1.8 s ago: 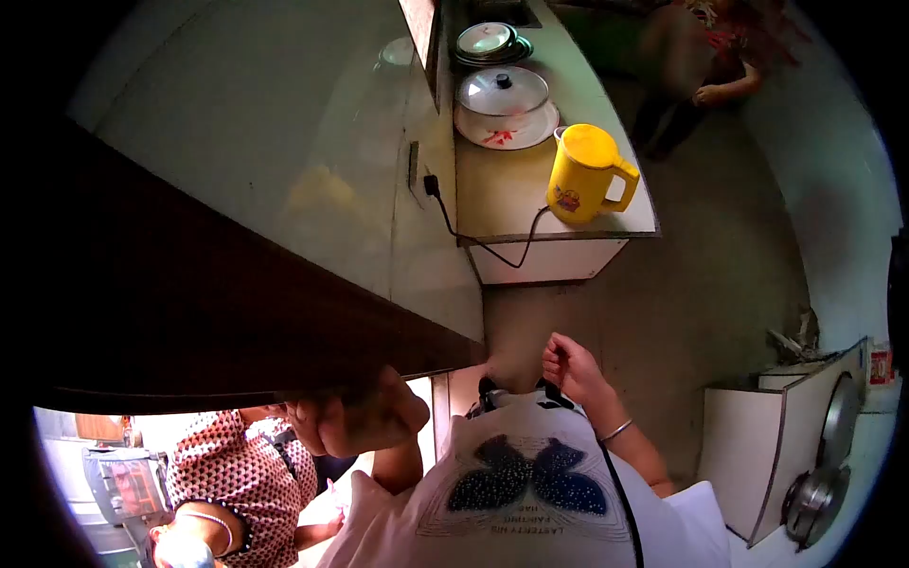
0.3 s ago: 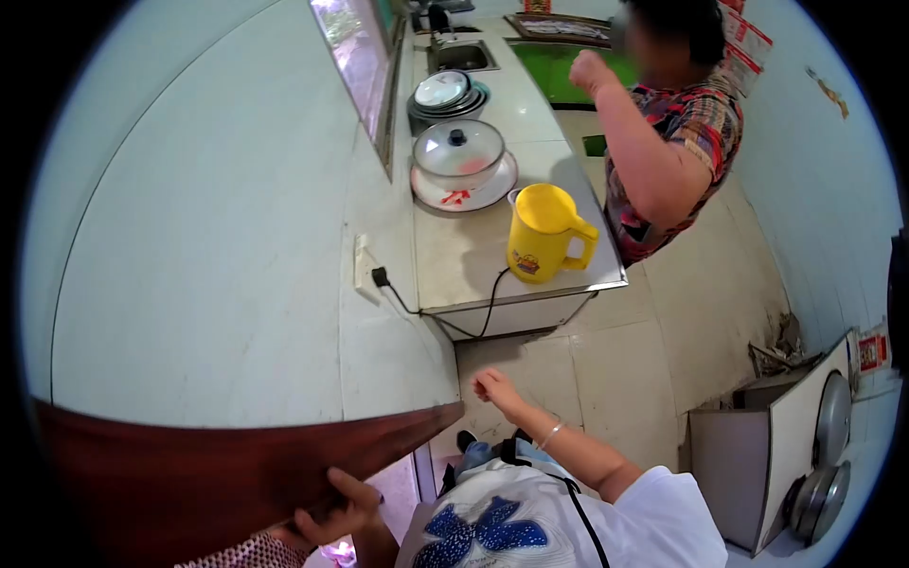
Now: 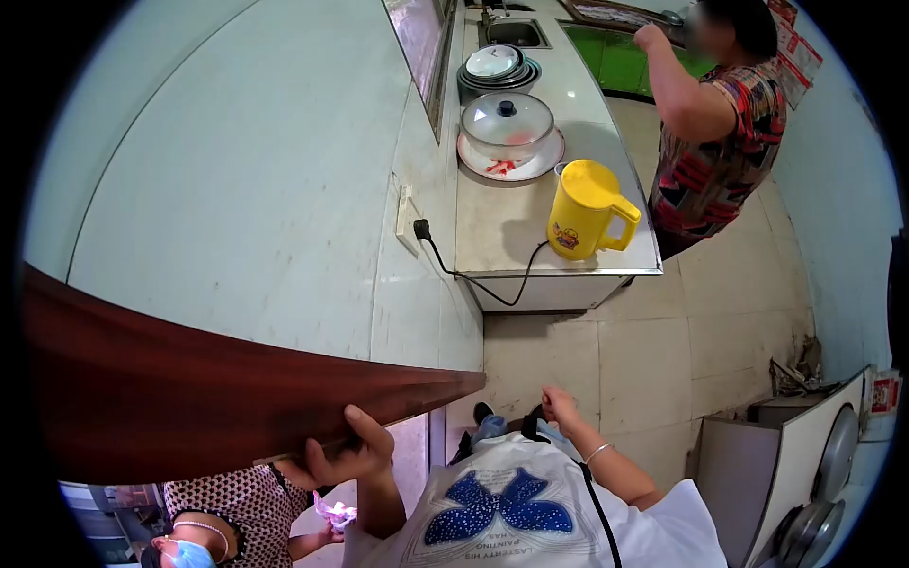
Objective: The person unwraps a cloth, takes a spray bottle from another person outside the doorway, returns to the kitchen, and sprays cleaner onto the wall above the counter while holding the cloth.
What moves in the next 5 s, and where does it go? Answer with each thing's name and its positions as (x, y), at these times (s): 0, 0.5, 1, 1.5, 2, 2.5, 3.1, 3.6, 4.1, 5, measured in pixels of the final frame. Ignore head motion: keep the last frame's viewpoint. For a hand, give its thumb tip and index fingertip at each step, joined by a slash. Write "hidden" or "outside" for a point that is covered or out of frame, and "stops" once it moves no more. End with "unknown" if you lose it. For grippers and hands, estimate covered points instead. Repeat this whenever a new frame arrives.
left hand: (344, 402)/(296, 430) (400, 434)/(356, 452) (574, 366)/(580, 352) (765, 359)/(773, 358) (787, 299)/(790, 297) (789, 212)/(789, 213) (786, 205)/(785, 216) (724, 249)/(722, 256) (726, 251)/(724, 255) (736, 267)/(730, 270)
right hand: (544, 384)/(547, 398) (565, 383)/(567, 399) (638, 405)/(635, 416) (717, 424)/(714, 429) (750, 339)/(749, 344) (770, 330)/(767, 331) (790, 275)/(786, 280) (788, 286)/(786, 289) (785, 258)/(782, 262) (786, 274)/(783, 275)

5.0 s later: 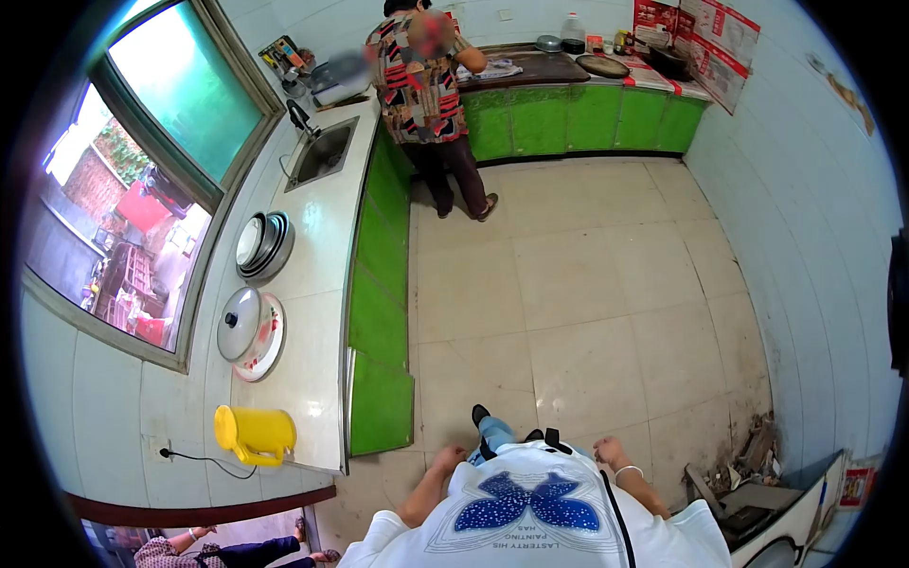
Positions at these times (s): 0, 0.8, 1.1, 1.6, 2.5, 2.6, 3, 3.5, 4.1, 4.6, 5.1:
white and blue striped cloth: (496, 67) (496, 67) (496, 67) (496, 67) (496, 67) (496, 67) (496, 67) (492, 64) (498, 60) (465, 62) (474, 44)
left hand: (466, 452)/(465, 450) (472, 438)/(470, 440) (482, 384)/(482, 390) (504, 238)/(501, 246) (525, 154)/(526, 159) (518, 148)/(519, 153) (514, 101)/(515, 105) (533, 113)/(535, 116) (539, 116)/(540, 120) (480, 33)/(478, 37) (475, 31)/(474, 34)
right hand: (596, 443)/(592, 444) (618, 426)/(614, 429) (620, 333)/(616, 338) (645, 282)/(642, 285) (595, 106)/(594, 109) (586, 101)/(586, 104) (544, 71)/(544, 74) (504, 61)/(503, 60) (504, 54)/(503, 50) (487, 46)/(482, 43) (477, 28)/(472, 27)

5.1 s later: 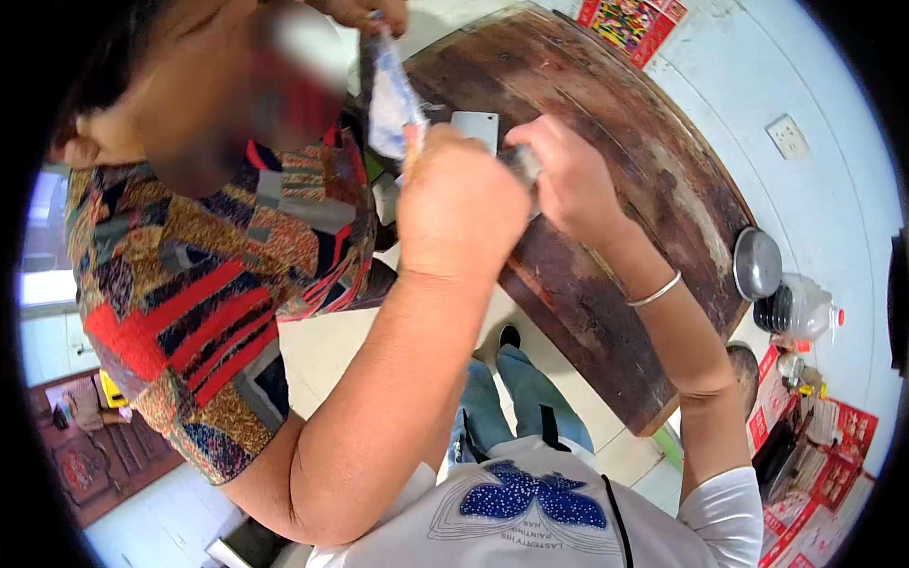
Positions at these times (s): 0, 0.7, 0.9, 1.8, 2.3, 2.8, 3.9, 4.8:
white and blue striped cloth: (523, 168) (586, 305) (577, 326) (499, 404) (414, 471) (426, 553) outside outside
left hand: (493, 185)/(481, 189) (536, 255)/(534, 250) (537, 312)/(550, 300) (462, 474)/(463, 451) (408, 511)/(403, 497) outside outside outside
right hand: (542, 165)/(520, 141) (591, 312)/(595, 294) (590, 361)/(588, 348) (490, 460)/(495, 459) (408, 520)/(404, 515) outside/(413, 565) outside outside/(232, 567)

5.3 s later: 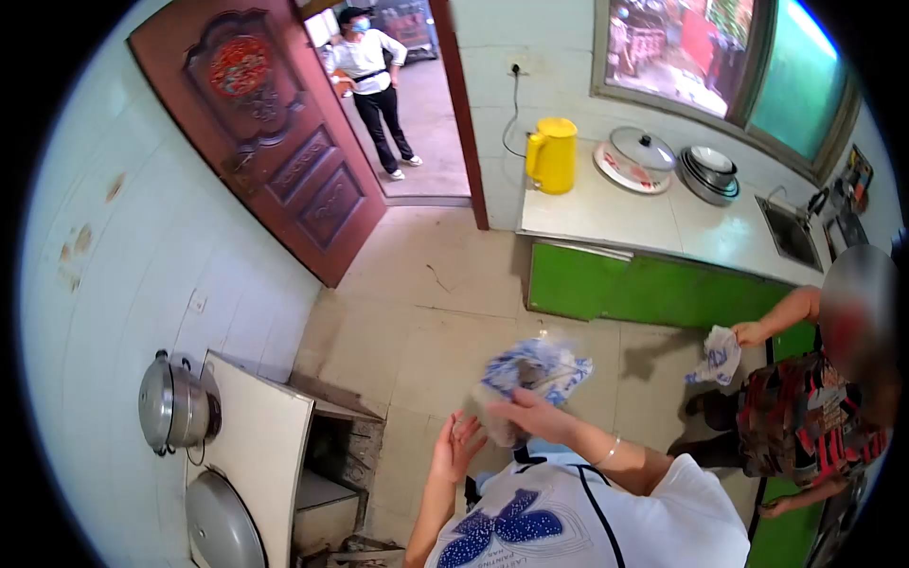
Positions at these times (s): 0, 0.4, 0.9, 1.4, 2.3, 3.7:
white and blue striped cloth: (528, 378) (457, 379) (398, 373) (394, 376) (432, 393) (409, 365)
left hand: (451, 418)/(467, 412) (427, 368)/(453, 364) (380, 349)/(402, 347) (375, 354)/(397, 352) (406, 370)/(433, 367) (381, 353)/(406, 342)
right hand: (494, 399)/(498, 407) (469, 369)/(472, 372) (450, 384)/(445, 386) (439, 386)/(438, 388) (478, 399)/(478, 400) (346, 401)/(299, 392)

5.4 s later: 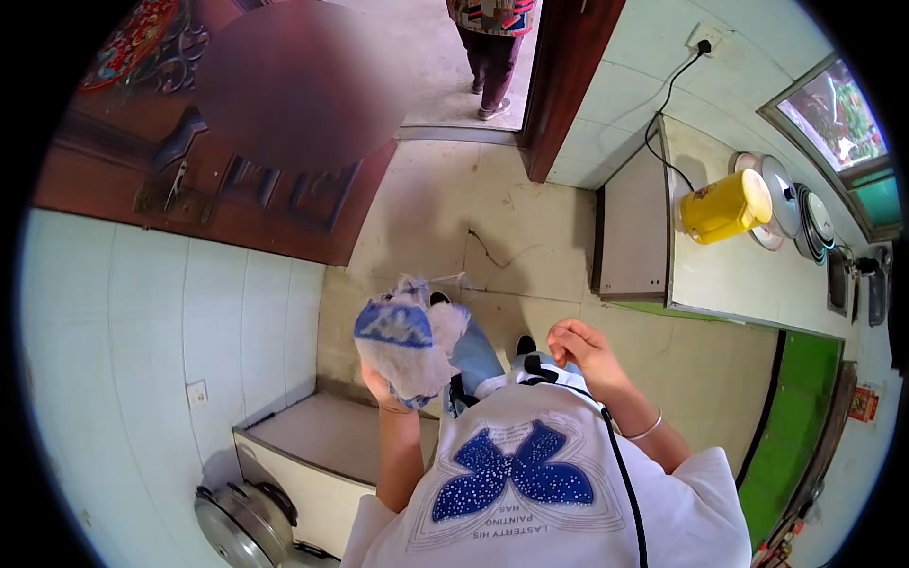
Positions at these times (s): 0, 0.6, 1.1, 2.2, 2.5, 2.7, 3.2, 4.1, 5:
white and blue striped cloth: (409, 338) (342, 216) (375, 44) (424, 31) (435, 45) (436, 58) (434, 59) (426, 66) (423, 55)
left hand: (367, 344)/(385, 312) (353, 233)/(358, 209) (410, 41)/(412, 36) (419, 28)/(428, 36) (424, 41)/(433, 51) (425, 49)/(434, 60) (426, 49)/(434, 60) (418, 55)/(427, 67) (419, 50)/(427, 62)
right hand: (558, 331)/(550, 341) (427, 190)/(422, 200) unknown

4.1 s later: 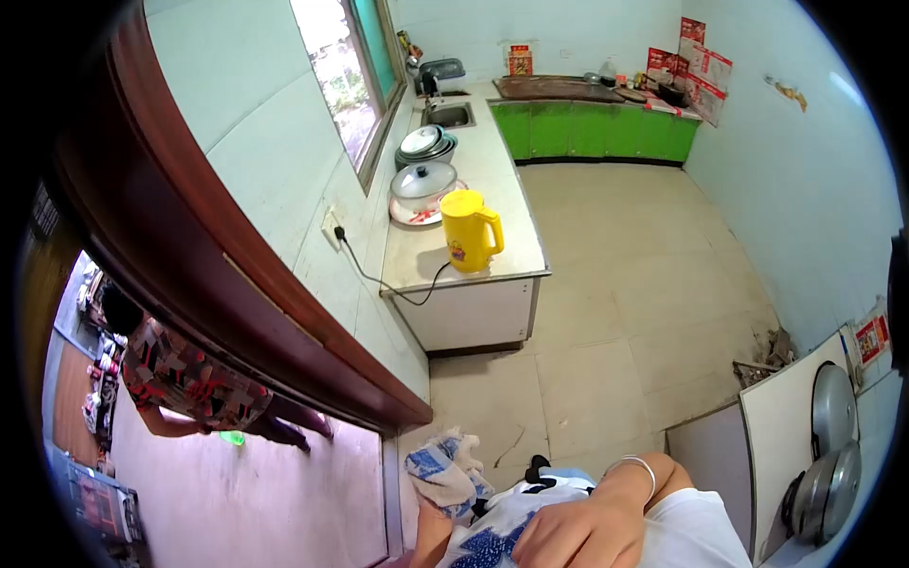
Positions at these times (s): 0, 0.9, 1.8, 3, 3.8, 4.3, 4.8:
white and blue striped cloth: (449, 473) (442, 475) (442, 473) (450, 471) (524, 429) (621, 355) (581, 287)
left hand: (440, 481)/(447, 474) (441, 478)/(447, 472) (450, 464)/(456, 459) (452, 453)/(457, 450) (537, 409)/(537, 408) (644, 362)/(636, 346) (583, 271)/(584, 277)
right hand: outside outside (541, 413)/(539, 414) (597, 441)/(597, 443) (642, 482)/(641, 484) (671, 441)/(668, 445) (653, 389)/(652, 393)

